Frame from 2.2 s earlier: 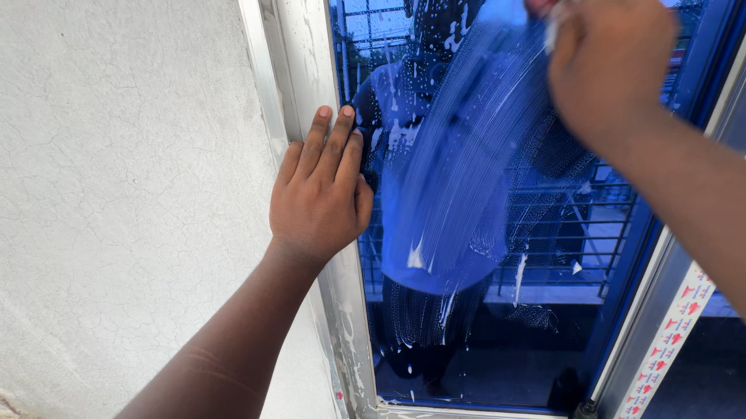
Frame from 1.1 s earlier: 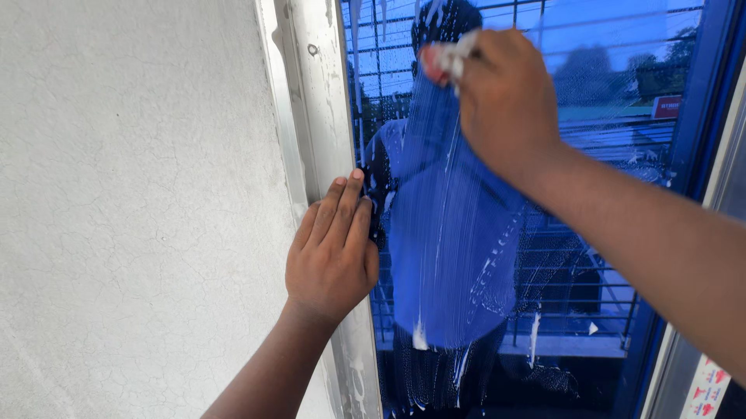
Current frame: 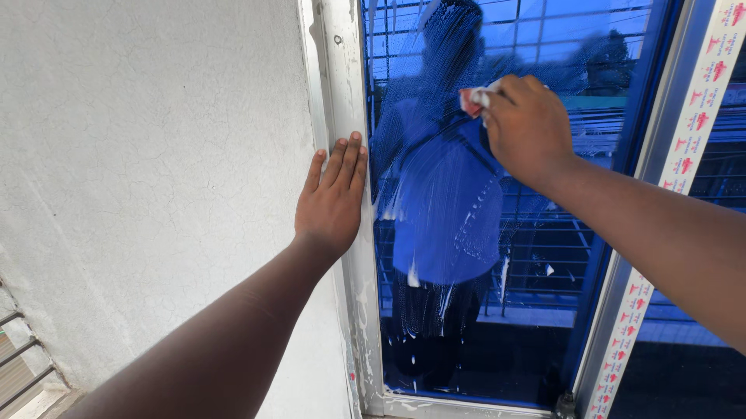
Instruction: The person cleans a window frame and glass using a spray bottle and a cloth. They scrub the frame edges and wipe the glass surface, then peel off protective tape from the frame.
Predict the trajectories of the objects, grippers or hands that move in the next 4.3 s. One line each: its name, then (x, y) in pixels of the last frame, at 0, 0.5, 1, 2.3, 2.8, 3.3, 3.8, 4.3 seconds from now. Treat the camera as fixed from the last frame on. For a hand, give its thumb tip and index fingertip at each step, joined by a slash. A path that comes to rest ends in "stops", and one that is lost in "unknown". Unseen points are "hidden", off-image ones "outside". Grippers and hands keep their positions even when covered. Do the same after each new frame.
soapy pink sponge: (474, 101) (557, 110) (538, 99) (428, 45) (434, 68) (427, 79) (421, 91) (545, 133)
right hand: (485, 113)/(474, 99) (562, 123)/(555, 120) (545, 107)/(545, 113) (448, 62)/(437, 67) (451, 69)/(444, 79) unknown

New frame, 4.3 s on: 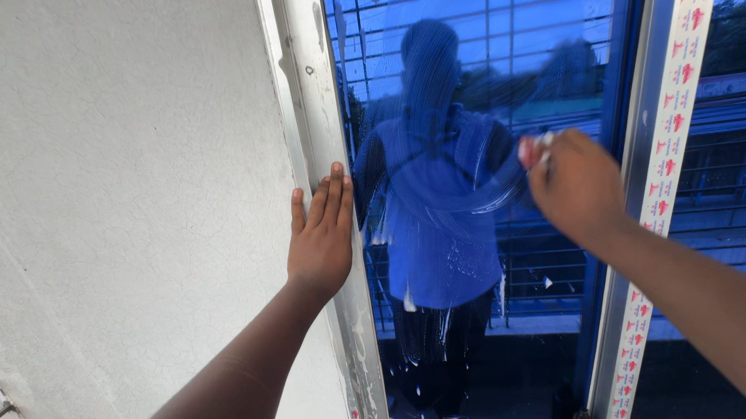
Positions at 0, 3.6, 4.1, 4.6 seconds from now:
soapy pink sponge: (533, 150) outside outside outside
right hand: (529, 164)/(530, 159) outside outside outside

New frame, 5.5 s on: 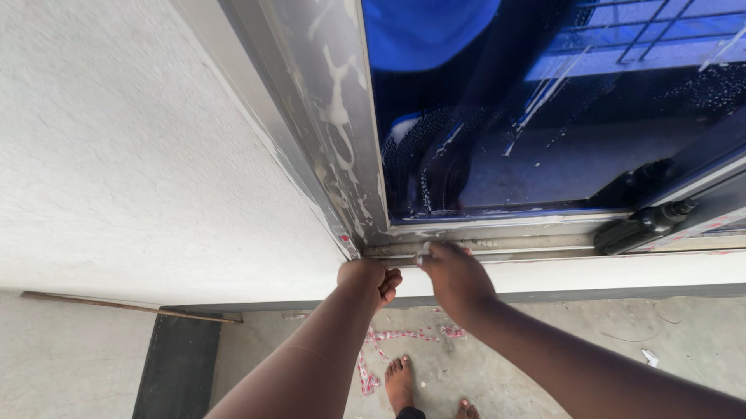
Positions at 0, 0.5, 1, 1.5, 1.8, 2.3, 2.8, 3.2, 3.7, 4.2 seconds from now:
soapy pink sponge: (423, 255) (501, 256) (493, 249) (512, 254) (524, 255) (407, 264) (527, 244) (401, 250) (531, 237) (376, 245)
left hand: (375, 268)/(386, 268) (374, 267)/(384, 269) (375, 258)/(387, 261) (370, 261)/(374, 260) (372, 262)/(375, 260) (369, 263)/(372, 262) (372, 257)/(375, 260) (369, 260)/(373, 262) (373, 258)/(375, 259) (374, 255)/(380, 256)
right hand: (429, 270)/(424, 265) (523, 265)/(511, 262) (508, 252)/(495, 248) (534, 264)/(515, 256) (536, 262)/(524, 258) (427, 272)/(418, 267) (543, 251)/(539, 252) (410, 259)/(405, 255) (549, 248)/(540, 247) (391, 255)/(390, 254)

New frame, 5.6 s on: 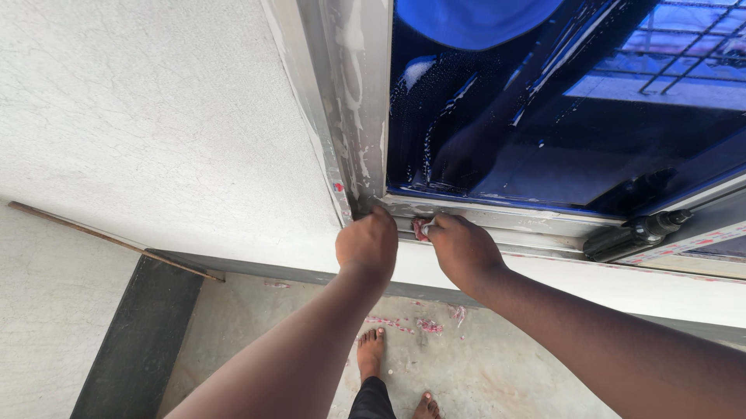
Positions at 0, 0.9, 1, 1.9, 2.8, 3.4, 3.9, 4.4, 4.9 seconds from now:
soapy pink sponge: (422, 229) (427, 224) (421, 216) (358, 227) (355, 233) (403, 234) (508, 247) (429, 239) (557, 256)
left hand: (379, 233)/(377, 230) (374, 248)/(371, 252) (370, 246)/(368, 249) (352, 246)/(361, 249) (358, 237)/(360, 250) (363, 242)/(369, 246) (366, 237)/(374, 238) (368, 235)/(375, 239) (387, 236)/(394, 249)
right hand: (443, 242)/(435, 240) (440, 229)/(433, 227) (435, 225)/(431, 223) (368, 245)/(364, 244) (368, 240)/(357, 236) (418, 245)/(404, 236) (523, 249)/(512, 237) (436, 248)/(431, 243) (555, 262)/(562, 267)

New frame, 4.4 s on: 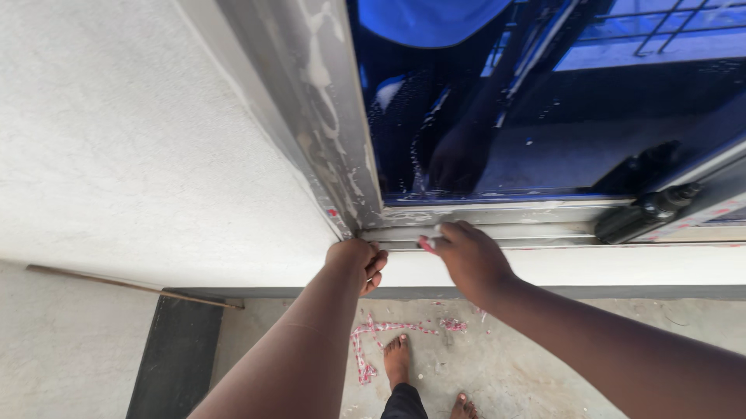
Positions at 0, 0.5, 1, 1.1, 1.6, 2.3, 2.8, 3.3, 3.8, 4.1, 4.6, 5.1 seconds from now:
soapy pink sponge: (429, 242) (560, 238) stops
left hand: (371, 246)/(378, 249) (389, 244)/(398, 256) (450, 253)/(453, 257) (451, 250)/(451, 256) (461, 247)/(461, 255) (469, 248)/(470, 249) (465, 244)/(460, 255) (502, 257)/(498, 266) (459, 242)/(461, 253) (461, 249)/(465, 259) (484, 250)/(483, 255) (493, 250)/(491, 262)
right hand: (437, 250)/(431, 245) (559, 245)/(568, 249) (559, 241)/(570, 248) (560, 241)/(570, 248) (568, 242)/(568, 244) (563, 238)/(568, 242) (568, 241)/(569, 244) (556, 237)/(568, 245) (558, 236)/(568, 244) (559, 238)/(568, 243) stops

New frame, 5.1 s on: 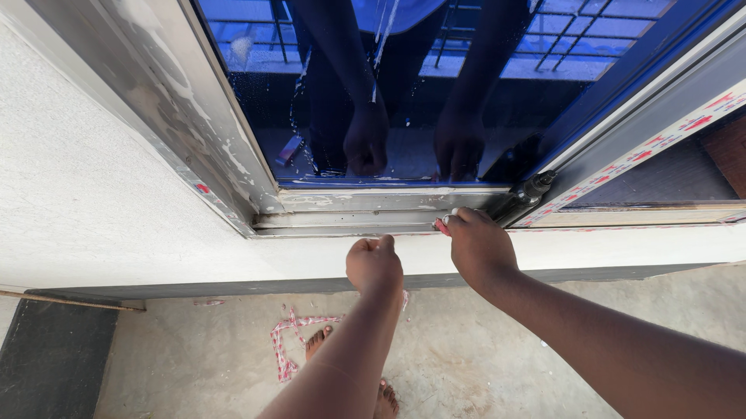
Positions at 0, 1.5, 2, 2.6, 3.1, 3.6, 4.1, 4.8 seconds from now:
soapy pink sponge: (443, 225) (453, 227) (403, 224) (325, 229) (426, 222) (285, 227) (382, 231) (296, 229)
left hand: (389, 241)/(387, 252) (337, 253)/(307, 258) (271, 240)/(279, 241) (269, 247)/(276, 245) (267, 243)/(276, 245) (271, 241)/(280, 245) (260, 240)/(273, 242) (274, 232)/(287, 245)
right hand: (447, 229)/(454, 232) (472, 233)/(464, 223) (411, 234)/(410, 233) (341, 246)/(335, 236) (439, 232)/(431, 226) (302, 234)/(283, 230) (395, 240)/(390, 238) (311, 228)/(301, 221)

